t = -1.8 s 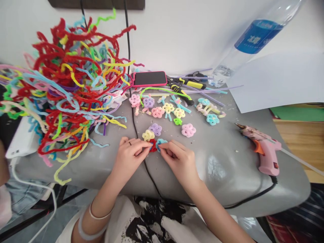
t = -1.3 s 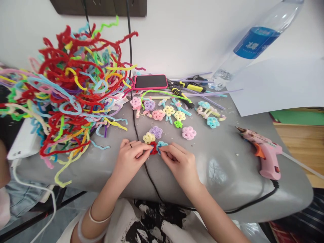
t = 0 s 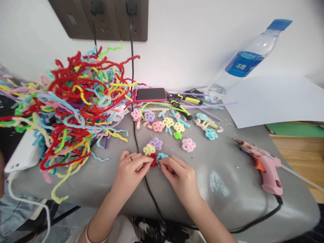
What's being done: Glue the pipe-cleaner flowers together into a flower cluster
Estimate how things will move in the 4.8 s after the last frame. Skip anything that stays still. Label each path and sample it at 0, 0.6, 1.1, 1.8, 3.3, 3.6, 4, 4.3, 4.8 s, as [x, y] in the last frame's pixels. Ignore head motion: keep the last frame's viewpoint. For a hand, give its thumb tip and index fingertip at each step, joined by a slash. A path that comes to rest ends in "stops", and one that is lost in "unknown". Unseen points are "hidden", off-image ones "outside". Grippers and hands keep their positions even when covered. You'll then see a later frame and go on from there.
cluster of purple, yellow, red and blue pipe-cleaner flowers: [154, 153] [154, 153] [155, 154] [155, 154] [154, 154] [155, 154] [155, 142] [153, 156] [156, 156]
left hand: [149, 159]/[152, 163] [149, 159]/[152, 162] [146, 160]/[151, 164] [142, 144]/[144, 145] [144, 147]/[143, 151] [142, 145]/[142, 150] [136, 139]/[135, 141] [137, 146]/[137, 151] [145, 148]/[144, 152]
right hand: [164, 162]/[160, 168] [164, 162]/[160, 169] [170, 162]/[166, 166] [170, 163]/[167, 158] [167, 162]/[179, 165] [173, 162]/[189, 170] [191, 150]/[198, 157] [214, 145]/[211, 142] [187, 145]/[186, 144]

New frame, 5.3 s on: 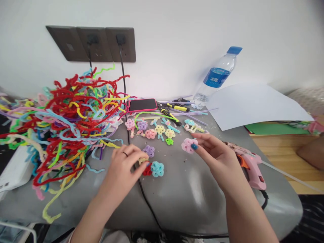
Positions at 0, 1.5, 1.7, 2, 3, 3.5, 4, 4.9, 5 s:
cluster of purple, yellow, red and blue pipe-cleaner flowers: [149, 163] [146, 158] [146, 158] stops
pink pipe-cleaner flower: [189, 145] [159, 169] [158, 169] [156, 169] [157, 169] [153, 162] [154, 161] [151, 150] [152, 151]
left hand: [143, 158]/[147, 159] [148, 169]/[151, 175] [147, 170]/[150, 175] [143, 168]/[146, 174] [137, 170]/[144, 173] [139, 168]/[144, 172] [142, 170]/[145, 171] stops
right hand: [192, 143]/[191, 136] [162, 163]/[158, 164] [162, 164]/[156, 164] [161, 162]/[157, 163] [161, 174]/[155, 168] [156, 164]/[153, 162] [160, 164]/[155, 162] [154, 152]/[151, 149] [156, 153]/[152, 150]

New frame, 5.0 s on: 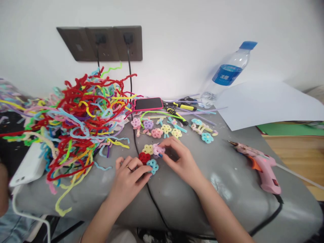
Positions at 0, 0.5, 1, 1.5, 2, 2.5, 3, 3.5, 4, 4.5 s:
pink pipe-cleaner flower: [158, 150] [160, 160] [163, 161] [180, 162] stops
pink hot glue gun: [262, 162] [262, 162] [262, 162] [262, 162] [276, 165] [216, 173] [184, 177] [185, 178] [186, 181] [212, 179]
right hand: [162, 152]/[159, 149] [164, 163]/[160, 161] [168, 163]/[165, 163] [260, 167]/[261, 172] [264, 177]/[271, 185] [217, 187]/[195, 188] [183, 190]/[176, 200] [183, 193]/[182, 207] [185, 198]/[189, 219] [209, 195]/[192, 195]

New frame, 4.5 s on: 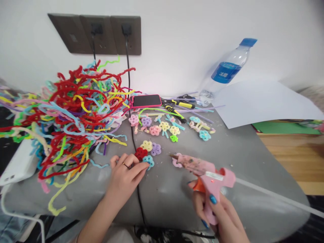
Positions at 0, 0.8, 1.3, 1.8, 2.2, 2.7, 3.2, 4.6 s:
pink pipe-cleaner flower: [177, 161] [177, 161] [177, 161] [178, 161] [170, 160] [157, 160] stops
pink hot glue gun: [210, 175] [240, 161] [252, 154] stops

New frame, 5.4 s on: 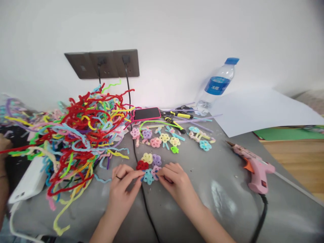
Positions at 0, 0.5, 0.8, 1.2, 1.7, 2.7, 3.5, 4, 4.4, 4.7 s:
left hand: [139, 174]/[145, 174] [127, 157]/[132, 158] [130, 158]/[133, 164] [129, 158]/[132, 164] [128, 157]/[129, 168] [130, 159]/[130, 170] stops

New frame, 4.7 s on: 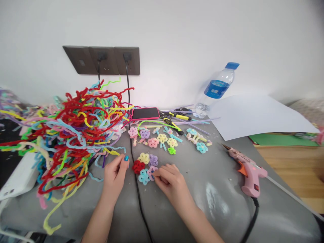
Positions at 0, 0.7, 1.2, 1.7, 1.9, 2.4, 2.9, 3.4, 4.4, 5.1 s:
left hand: [127, 158]/[125, 170] [127, 158]/[125, 170] [126, 158]/[126, 170] [126, 159]/[125, 171] [127, 158]/[126, 171] [128, 158]/[125, 170] [128, 159]/[124, 171] [127, 159]/[125, 170] [137, 176]/[142, 181] [138, 174]/[139, 184]

